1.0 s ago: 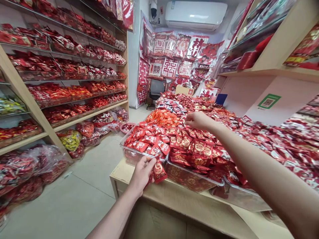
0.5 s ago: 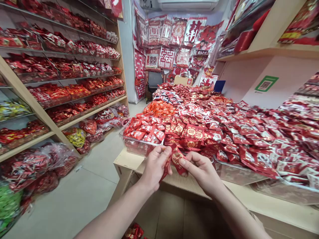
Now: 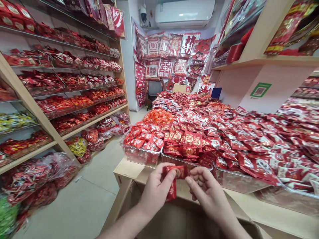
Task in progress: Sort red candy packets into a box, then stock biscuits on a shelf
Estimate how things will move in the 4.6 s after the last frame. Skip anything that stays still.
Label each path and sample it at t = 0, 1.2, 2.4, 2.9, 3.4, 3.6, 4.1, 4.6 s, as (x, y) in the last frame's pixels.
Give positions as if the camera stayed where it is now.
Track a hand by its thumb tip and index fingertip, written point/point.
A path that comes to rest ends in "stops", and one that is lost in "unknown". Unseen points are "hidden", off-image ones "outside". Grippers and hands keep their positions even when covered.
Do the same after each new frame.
red candy packet with gold emblem: (177, 172) (189, 182) (185, 183) (186, 183) (185, 183) (184, 183) (185, 182) (184, 185)
left hand: (175, 172)/(177, 167) (171, 119)/(171, 119) (178, 115)/(175, 121) (180, 123)/(179, 122) (180, 120)/(182, 117) (199, 124)/(199, 120) (203, 129)/(201, 124) (181, 120)/(180, 118)
right hand: (185, 184)/(185, 181) (195, 178)/(194, 185) (191, 178)/(191, 187) (192, 177)/(192, 186) (190, 177)/(191, 186) (190, 177)/(190, 186) (190, 177)/(192, 186) (188, 179)/(190, 189)

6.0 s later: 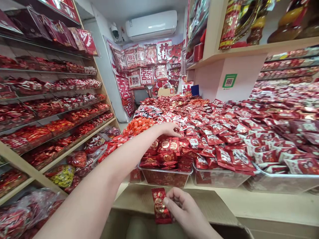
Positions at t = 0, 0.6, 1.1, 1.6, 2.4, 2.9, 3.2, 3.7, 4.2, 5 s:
red candy packet with gold emblem: (161, 205) (162, 206) (170, 191) (168, 197) (184, 134) hidden hidden hidden hidden hidden
red candy packet with gold emblem: hidden hidden hidden hidden hidden hidden hidden hidden (163, 230) outside
left hand: (182, 138)/(181, 132) (176, 134)/(182, 129) (165, 130)/(169, 130) (167, 187)/(166, 179) (145, 183)/(149, 174) (125, 186)/(127, 177) (146, 225)/(151, 215) (156, 234)/(162, 228) (159, 228)/(160, 199) outside
right hand: (164, 199)/(168, 207) (164, 198)/(168, 206) (174, 188)/(177, 196) (168, 202)/(170, 199) (180, 135)/(184, 137) (166, 224)/(159, 222) unknown

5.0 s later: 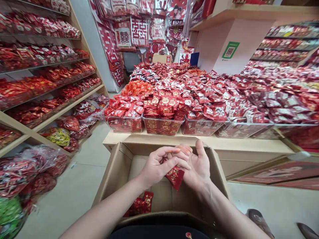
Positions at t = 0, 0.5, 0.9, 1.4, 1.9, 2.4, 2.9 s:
red candy packet with gold emblem: (174, 176) (173, 176) (168, 167) (171, 148) (171, 151) (162, 151) (166, 152)
left hand: (177, 160)/(179, 153) (177, 159)/(176, 153) (168, 151)/(169, 150) (165, 145)/(164, 137) (168, 149)/(166, 144) (161, 144)/(157, 132) (167, 151)/(165, 145)
right hand: (196, 140)/(193, 151) (198, 142)/(191, 154) (187, 147)/(181, 154) (177, 153)/(181, 151) (179, 149)/(179, 151) (169, 160)/(169, 151) (171, 155)/(169, 151)

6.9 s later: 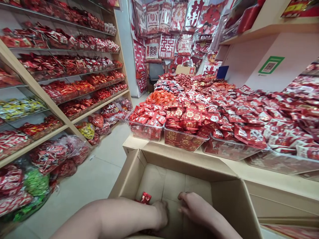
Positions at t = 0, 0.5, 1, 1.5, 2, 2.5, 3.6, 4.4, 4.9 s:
red candy packet with gold emblem: hidden hidden (178, 190) (188, 179) (190, 175) (195, 168) (192, 169) (186, 166) (190, 168)
red candy packet with gold emblem: hidden hidden (175, 198) (183, 196) (174, 203) stops
left hand: (154, 230)/(163, 232) (164, 219)/(166, 216) (174, 196)/(179, 191) (190, 180)/(189, 185) (193, 175)/(194, 172) (190, 161)/(190, 152) (191, 168)/(188, 159) (188, 167)/(180, 148) (193, 172)/(185, 157)
right hand: (183, 209)/(179, 201) (184, 209)/(179, 201) (183, 195)/(179, 199) (192, 183)/(193, 191) (196, 178)/(190, 177) (205, 177)/(198, 167) (197, 174)/(193, 171) (196, 172)/(193, 171) (201, 169)/(201, 179)

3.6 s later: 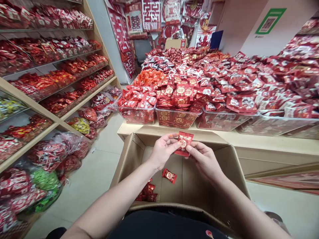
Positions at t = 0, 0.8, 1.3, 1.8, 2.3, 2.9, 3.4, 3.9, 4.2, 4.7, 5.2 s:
red candy packet with gold emblem: (183, 144) (177, 142) (181, 144) (177, 148) (186, 79) hidden hidden hidden hidden hidden hidden
red candy packet with gold emblem: (169, 176) (169, 176) (169, 176) (169, 176) hidden hidden (164, 175) (164, 172) (171, 147) (174, 155) (180, 152)
left hand: (182, 144)/(179, 135) (178, 143)/(171, 127) (184, 146)/(176, 135) (171, 140)/(172, 139) (181, 156)/(178, 155) (178, 159)/(178, 156) (161, 185)/(159, 180) (165, 183)/(162, 174) (176, 152)/(179, 157) (180, 152)/(182, 155) (178, 146)/(182, 147)
right hand: (188, 148)/(185, 145) (187, 146)/(185, 145) (192, 143)/(192, 152) (191, 151)/(184, 146) (186, 75)/(187, 77) (182, 83)/(183, 87) (170, 184)/(165, 179) unknown

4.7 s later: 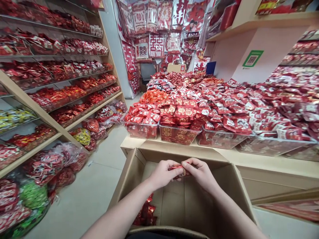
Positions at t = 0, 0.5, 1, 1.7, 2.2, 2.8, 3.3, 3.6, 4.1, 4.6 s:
red candy packet with gold emblem: (178, 171) (184, 168) (185, 158) (165, 114) (165, 113) (169, 116) (170, 113) (171, 111) (171, 114) (169, 114)
left hand: (184, 169)/(185, 171) (182, 162)/(186, 164) (175, 155)/(175, 148) (161, 117)/(164, 112) (160, 112)/(163, 108) (164, 113)/(166, 111) (170, 119)/(168, 110) (171, 119)/(171, 117) (171, 120)/(171, 119) (161, 128)/(164, 126)
right hand: (184, 163)/(184, 166) (189, 159)/(187, 163) (188, 157)/(185, 153) (168, 116)/(167, 114) (172, 121)/(174, 123) (172, 116)/(173, 118) (188, 117)/(187, 117) (188, 117)/(189, 118) (188, 114)/(189, 116) (182, 126)/(181, 127)

